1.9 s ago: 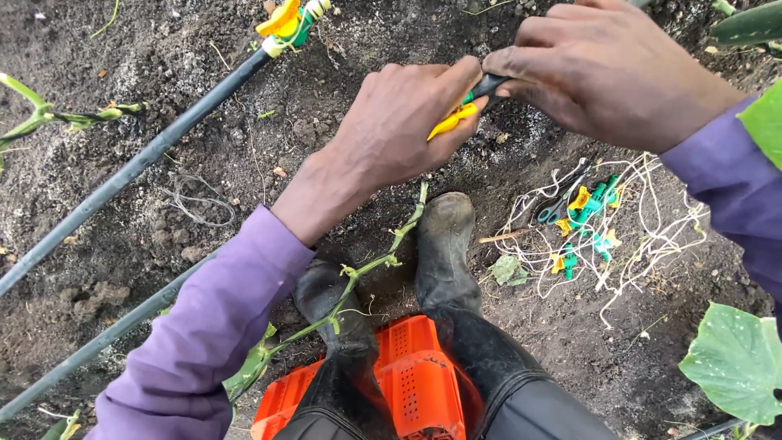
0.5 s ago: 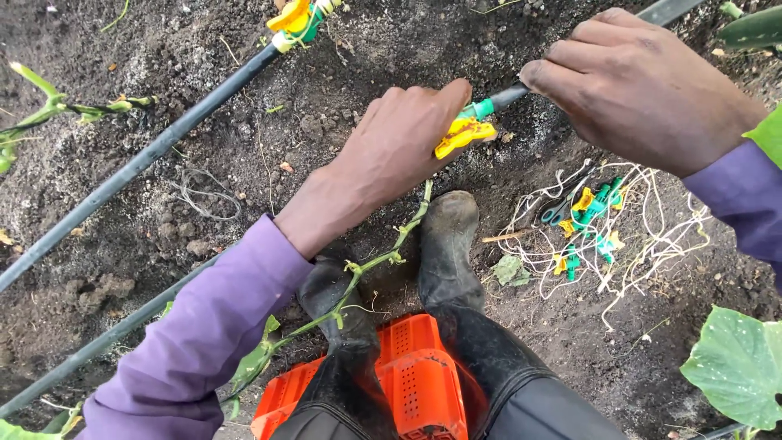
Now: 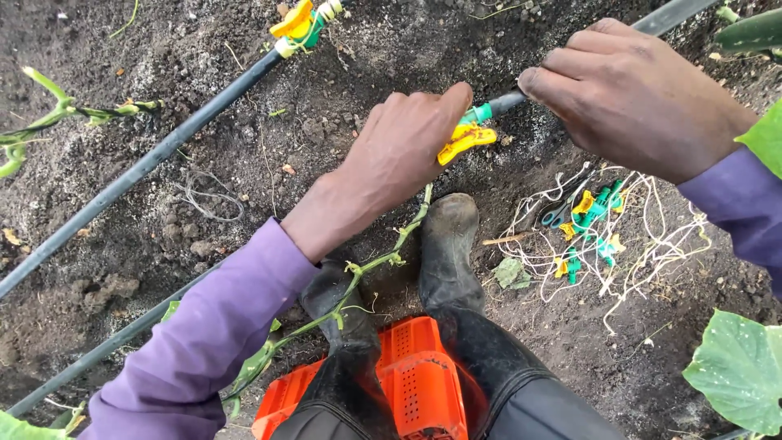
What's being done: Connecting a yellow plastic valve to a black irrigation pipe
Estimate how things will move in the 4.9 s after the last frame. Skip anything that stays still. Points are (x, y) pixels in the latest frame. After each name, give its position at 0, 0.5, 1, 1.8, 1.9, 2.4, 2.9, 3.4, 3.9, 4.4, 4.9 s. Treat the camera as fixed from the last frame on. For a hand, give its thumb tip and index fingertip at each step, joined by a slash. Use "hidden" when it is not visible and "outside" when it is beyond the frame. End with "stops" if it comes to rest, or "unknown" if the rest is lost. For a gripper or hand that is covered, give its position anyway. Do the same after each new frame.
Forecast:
yellow and green plastic valve: (467, 137) (466, 142) (467, 136) (458, 133) (455, 133) (452, 128) (456, 132) (454, 121) (462, 123) (468, 129) (480, 140)
black irrigation pipe: (508, 101) (503, 106) (507, 102) (505, 108) (504, 106) (501, 100) (504, 104) (517, 85) (520, 86) (518, 95) (513, 105)
black irrigation pipe: (116, 341) (114, 346) (113, 345) (110, 351) (107, 351) (98, 339) (117, 339) (134, 320) (138, 312) (144, 328) (151, 329)
left hand: (435, 128)/(446, 122) (438, 136)/(449, 124) (473, 141)/(461, 113) (470, 183)/(457, 136) (447, 182)/(439, 137) (421, 163)/(396, 162) (458, 164)/(422, 144) (454, 147)/(424, 137) (455, 142)/(431, 131) (462, 150)/(441, 135) (522, 140)/(481, 115)
right hand: (543, 101)/(544, 93) (537, 104)/(535, 103) (530, 105)/(523, 87) (512, 121)/(513, 98) (510, 120)/(513, 97) (511, 112)/(514, 94) (508, 123)/(502, 93) (535, 100)/(540, 70) (522, 6)/(585, 70) (512, 25)/(578, 87) (511, 32)/(561, 98)

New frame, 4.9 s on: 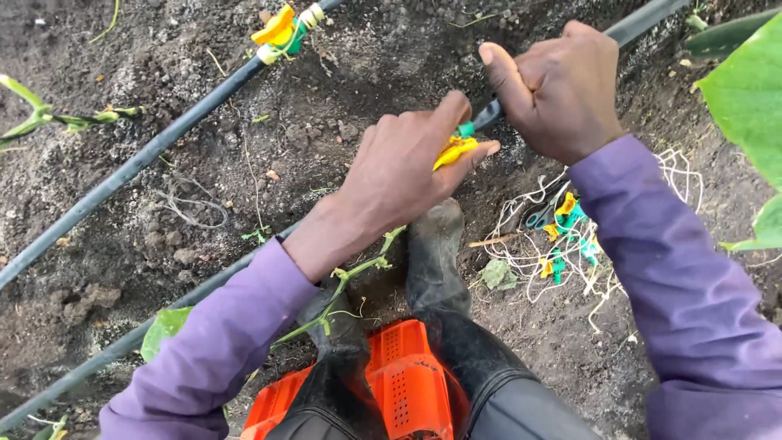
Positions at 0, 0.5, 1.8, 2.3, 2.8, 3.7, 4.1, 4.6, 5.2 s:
yellow and green plastic valve: (456, 148) (462, 140) (453, 162) (460, 166) (463, 166) (460, 165) (463, 166) (462, 165) (462, 157)
black irrigation pipe: (489, 114) (566, 58) (499, 123) (493, 123) (495, 127) (490, 130) (489, 132) (490, 131) (540, 102)
black irrigation pipe: (128, 342) (132, 347) (116, 373) (112, 395) (116, 385) (106, 380) (109, 379) (104, 381) (107, 371)
left hand: (496, 148)/(456, 124) (487, 131)/(462, 128) (470, 177)/(440, 149) (439, 160)/(442, 163) (434, 163)/(443, 161) (431, 163)/(443, 156) (431, 165)/(443, 162) (429, 168)/(441, 157) (470, 156)/(462, 138)
right hand: (484, 44)/(534, 107) (660, 41)/(621, 50) (638, 47)/(581, 87) (640, 39)/(579, 83) (649, 44)/(584, 88) (641, 46)/(578, 92) (637, 51)/(576, 97) (632, 39)/(574, 90) (627, 52)/(564, 87)

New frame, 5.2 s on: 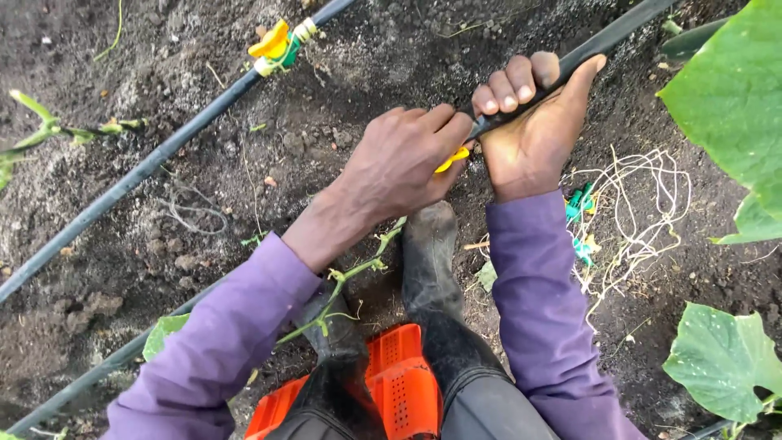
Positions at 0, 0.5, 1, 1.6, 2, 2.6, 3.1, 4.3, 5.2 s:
yellow and green plastic valve: (453, 158) (447, 151) (437, 143) (434, 138) (442, 148) (448, 168) (450, 168) (455, 170) (448, 159)
black irrigation pipe: (525, 104) (506, 102) (530, 76) (534, 76) (530, 79) (497, 126) (491, 131) (487, 142) (536, 79)
black irrigation pipe: (116, 361) (112, 365) (106, 366) (108, 363) (105, 367) (107, 386) (109, 389) (100, 394) (105, 371)
left hand: (461, 156)/(453, 139) (467, 145)/(449, 135) (464, 137)/(442, 134) (462, 135)/(438, 139) (467, 140)/(443, 135) (467, 167)/(452, 147) (464, 169)/(448, 149) (450, 183)/(442, 163) (467, 157)/(444, 137)
right hand: (604, 57)/(547, 90) (635, 29)/(576, 38) (496, 111)/(513, 66) (484, 116)/(511, 71) (631, 27)/(564, 50) (621, 32)/(555, 81) (611, 37)/(549, 88) (613, 36)/(549, 92) (598, 38)/(537, 60)

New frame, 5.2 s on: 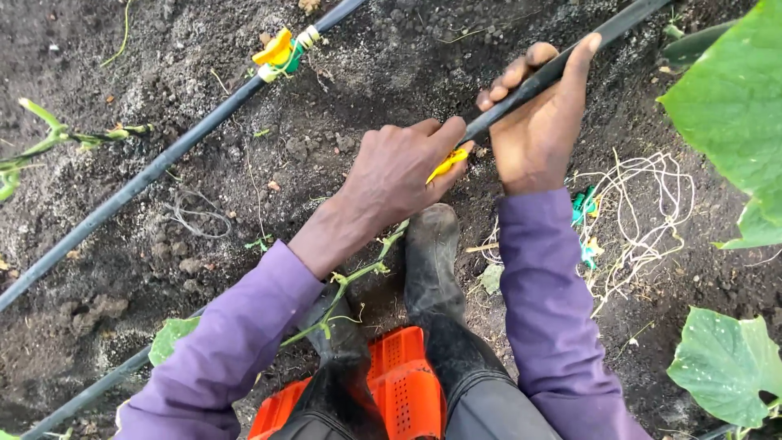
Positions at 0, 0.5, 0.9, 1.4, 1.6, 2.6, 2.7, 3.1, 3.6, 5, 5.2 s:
yellow and green plastic valve: (448, 164) (444, 152) (437, 152) (437, 150) (427, 135) (432, 139) (428, 132) (421, 128) (427, 134) (441, 145) (433, 140)
black irrigation pipe: (535, 84) (486, 106) (491, 109) (493, 116) (476, 105) (468, 114) (468, 107) (461, 104) (473, 109) (480, 116) (492, 104)
black irrigation pipe: (112, 378) (108, 357) (106, 346) (106, 354) (104, 352) (99, 353) (98, 352) (100, 344) (102, 337) (100, 346) (105, 340)
left hand: (468, 162)/(445, 142) (466, 150)/(445, 127) (465, 146)/(439, 135) (455, 165)/(433, 150) (437, 154)/(426, 136) (440, 157)/(427, 138) (437, 149)/(426, 137) (428, 138)/(419, 131) (436, 152)/(430, 126) (435, 162)/(454, 121) (433, 157)/(447, 117)
right hand: (596, 44)/(536, 66) (498, 127)/(508, 77) (502, 128)/(479, 103) (517, 126)/(488, 104) (506, 108)/(479, 106) (491, 104)/(479, 101) (489, 101)/(477, 101) (480, 95)/(473, 99) (496, 121)/(468, 105) (472, 149)/(471, 122) (514, 121)/(523, 87)

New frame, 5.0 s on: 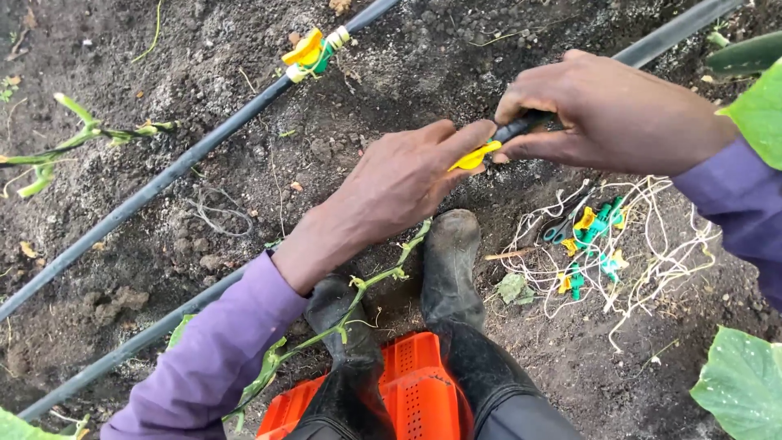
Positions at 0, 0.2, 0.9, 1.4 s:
black irrigation pipe: (516, 127) (526, 114) (505, 127) (504, 114)
black irrigation pipe: (128, 350) (133, 344) (130, 358) (126, 366)
left hand: (467, 173)/(489, 132) (465, 168)/(481, 128) (474, 170)/(476, 133) (473, 165)/(480, 108)
right hand: (506, 161)/(505, 133) (550, 133)/(560, 98) (476, 80)/(543, 106) (501, 65)/(539, 107)

